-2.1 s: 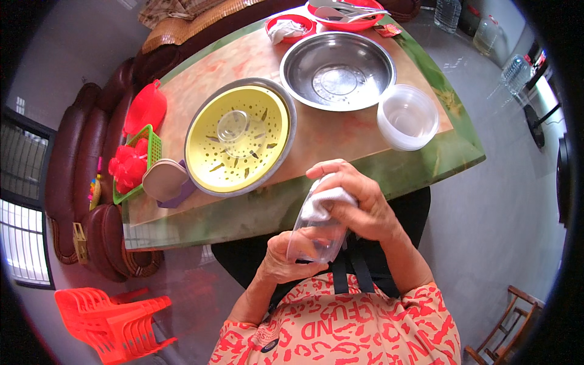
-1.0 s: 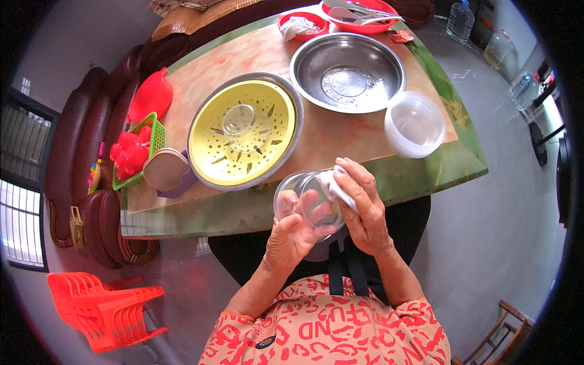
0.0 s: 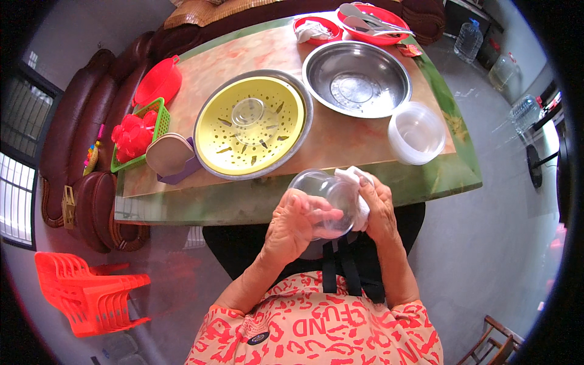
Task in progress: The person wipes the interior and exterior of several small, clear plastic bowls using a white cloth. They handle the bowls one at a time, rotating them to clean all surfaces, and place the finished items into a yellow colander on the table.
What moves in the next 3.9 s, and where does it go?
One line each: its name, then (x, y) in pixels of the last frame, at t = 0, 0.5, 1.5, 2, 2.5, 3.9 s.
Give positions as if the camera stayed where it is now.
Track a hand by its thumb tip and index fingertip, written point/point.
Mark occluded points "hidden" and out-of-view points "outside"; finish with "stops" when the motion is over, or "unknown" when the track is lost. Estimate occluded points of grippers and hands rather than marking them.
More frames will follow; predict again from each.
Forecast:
clear plastic bowl: (323, 204) (325, 190) (243, 109) (246, 116) (244, 111) (244, 111)
clear plastic bowl: (417, 130) (417, 130) (417, 130) (417, 130) (417, 130) (405, 135)
white cloth: (359, 193) (359, 206) (333, 206) (335, 206) (373, 208) (408, 199)
left hand: (289, 197)/(307, 207) (310, 196)/(282, 162) (256, 122)/(218, 103) (259, 125)/(221, 103) (381, 157)/(391, 128) (403, 168)/(406, 161)
right hand: (362, 177)/(345, 175) (367, 190)/(362, 173) (331, 201)/(331, 188) (330, 206)/(330, 192) (373, 205)/(372, 192) (414, 185)/(411, 179)

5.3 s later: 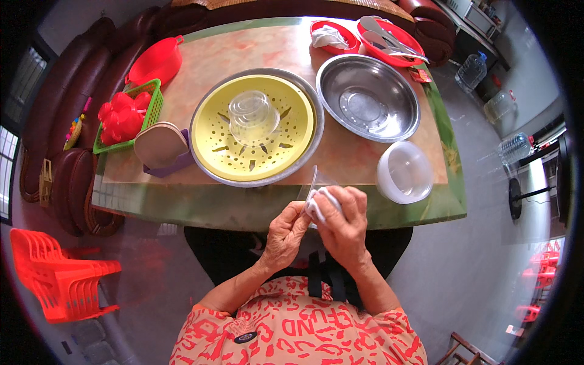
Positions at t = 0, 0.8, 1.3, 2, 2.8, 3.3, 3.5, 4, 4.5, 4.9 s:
clear plastic bowl: (318, 198) (314, 204) (303, 215) (263, 196) (296, 224) (277, 221) (259, 218) (205, 199) (198, 186) (282, 159)
white cloth: (320, 204) (347, 209) (330, 210) (338, 245) (291, 244) (273, 219) (250, 239) (212, 215) (205, 206) (276, 184)
purple holder with beige plates: (164, 149) (164, 149) (164, 149) (164, 149) (164, 149) (164, 149) (164, 149) (164, 149) (168, 149) (142, 168)
left hand: (308, 215)/(316, 210) (325, 240)/(330, 230) (262, 215)/(285, 175) (208, 195)/(249, 161) (266, 214)/(288, 181) (241, 211)/(269, 178) (220, 210)/(255, 174) (156, 195)/(189, 170) (172, 176)/(168, 170) (141, 189)/(137, 183)
right hand: (317, 214)/(320, 198) (340, 204)/(346, 187) (325, 214)/(326, 198) (354, 234)/(354, 219) (302, 254)/(291, 242) (284, 243)/(278, 225) (265, 272)/(249, 244) (230, 233)/(220, 219) (220, 222)/(208, 206) (286, 202)/(278, 184)

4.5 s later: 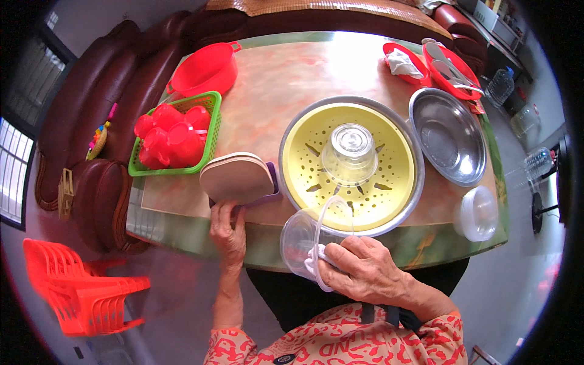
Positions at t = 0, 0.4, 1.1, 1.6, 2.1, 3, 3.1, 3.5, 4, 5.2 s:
clear plastic bowl: (317, 242) (401, 210) (426, 224) (433, 232) (417, 263) (413, 276) (412, 276) (411, 275) (407, 273) (413, 271)
white cloth: (316, 259) (389, 233) (417, 242) (423, 249) (401, 285) (403, 281) (410, 267) (397, 286) (401, 266) (414, 264)
purple holder with beige plates: (239, 180) (204, 200) stops
yellow colander in steel basin: (350, 165) (350, 165) (341, 182) (328, 200) (342, 204) stops
left hand: (241, 210)/(238, 204) (200, 223)/(196, 217) (297, 232)/(298, 226) (268, 253)/(262, 247) (408, 277)/(400, 227) (389, 268)/(403, 242) (388, 268)/(401, 240) (374, 265)/(404, 244) (382, 266)/(402, 239) (398, 264)/(404, 237)
right hand: (332, 275)/(323, 262) (396, 249)/(394, 234) (420, 256)/(422, 244) (424, 261)/(429, 251) (405, 300)/(408, 288) (411, 288)/(412, 275) (414, 277)/(418, 263) (397, 298)/(401, 278) (404, 280)/(407, 264) (422, 278)/(420, 265)

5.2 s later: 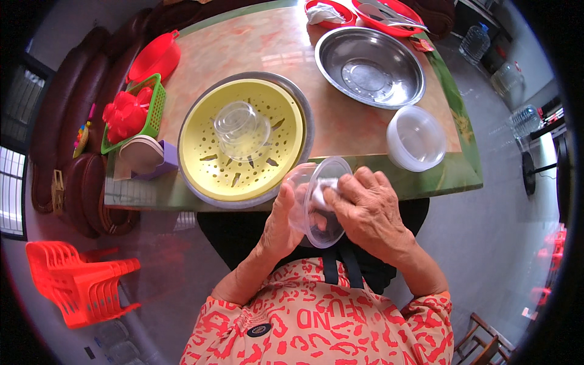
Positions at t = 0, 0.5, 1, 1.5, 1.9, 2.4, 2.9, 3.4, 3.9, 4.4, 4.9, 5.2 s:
clear plastic bowl: (319, 201) (321, 201) (322, 197) (322, 192) (320, 186) (333, 204) (334, 204) (335, 205) (328, 198) (322, 195) (327, 194) (323, 199)
white cloth: (322, 193) (326, 172) (320, 228) (323, 224) (319, 217) (346, 176) (335, 212) (330, 195) (313, 181) (322, 191) (310, 219) (325, 193)
left hand: (278, 183)/(312, 166) (277, 180)/(314, 167) (280, 179)/(311, 160) (284, 174)/(313, 162) (305, 209)/(300, 151) (306, 183)/(334, 176) (301, 178)/(334, 176) (301, 182)/(329, 172) (290, 191)/(325, 173) (316, 203)/(318, 171) (279, 185)/(323, 164) (265, 196)/(316, 171)
right hand: (338, 212)/(330, 195) (331, 201)/(325, 172) (331, 241)/(322, 229) (336, 247)/(326, 225) (328, 233)/(326, 214) (346, 198)/(340, 175) (348, 224)/(346, 212) (341, 216)/(343, 204) (315, 195)/(318, 181) (325, 176)/(322, 168) (313, 234)/(315, 220) (324, 185)/(325, 169)

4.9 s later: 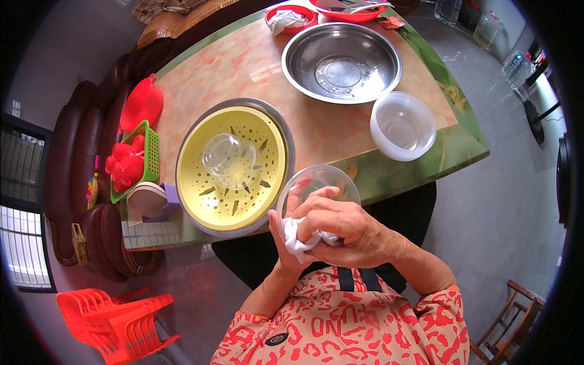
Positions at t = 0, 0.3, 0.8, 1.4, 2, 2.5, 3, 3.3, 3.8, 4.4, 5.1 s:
clear plastic bowl: (318, 206) (315, 212) (319, 214) (328, 211) (309, 195) (345, 195) (340, 189) (335, 181) (331, 187) (332, 196) (330, 206)
white cloth: (300, 237) (311, 209) (301, 250) (321, 198) (338, 235) (359, 222) (388, 157) (331, 193) (330, 180) (331, 184) (322, 217)
left hand: (267, 208)/(309, 177) (259, 220)/(303, 186) (261, 214)/(312, 177) (282, 206)/(319, 177) (256, 197)/(302, 172) (312, 229)/(283, 177) (336, 206)/(338, 200) (326, 205)/(330, 195) (330, 209)/(336, 200) (345, 220)/(342, 197) (333, 236)/(340, 215)
right hand: (307, 250)/(304, 237) (308, 201)/(307, 184) (320, 258)/(306, 251) (334, 212)/(330, 199) (348, 244)/(344, 231) (367, 222)/(369, 214) (390, 152)/(392, 143) (333, 209)/(329, 199) (338, 190)/(335, 172) (340, 185)/(339, 172) (333, 221)/(331, 210)

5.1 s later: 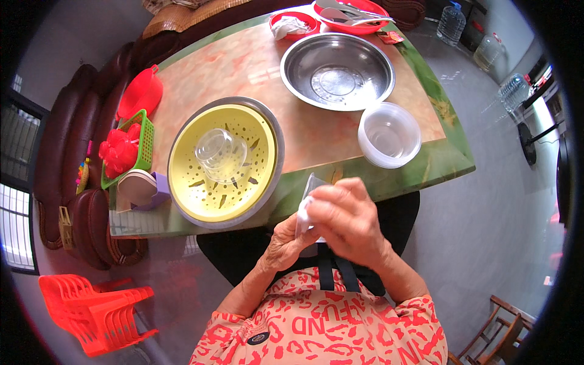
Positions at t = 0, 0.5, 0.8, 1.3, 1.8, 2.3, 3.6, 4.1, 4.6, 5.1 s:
clear plastic bowl: (315, 206) (321, 213) (310, 207) (305, 202) (310, 201) (301, 202) (327, 235) (317, 227) (315, 213) (321, 216)
white cloth: (306, 214) (321, 179) (306, 193) (308, 198) (323, 222) (334, 201) (339, 220) (318, 223) (322, 194) (323, 177)
left hand: (315, 234)/(323, 215) (315, 247)/(322, 245) (305, 226)/(313, 216) (295, 212)/(301, 204) (288, 212)/(297, 206) (290, 209)/(296, 207) (327, 263)/(327, 257) (332, 245)/(333, 225) (325, 240)/(327, 227) (326, 255)/(322, 249)
right hand: (317, 219)/(315, 208) (322, 177)/(315, 173) (322, 209)/(312, 186) (324, 207)/(324, 187) (324, 237)/(324, 225) (333, 213)/(339, 195) (338, 228)/(327, 214) (321, 222)/(313, 209) (321, 216)/(322, 195) (329, 179)/(323, 175)

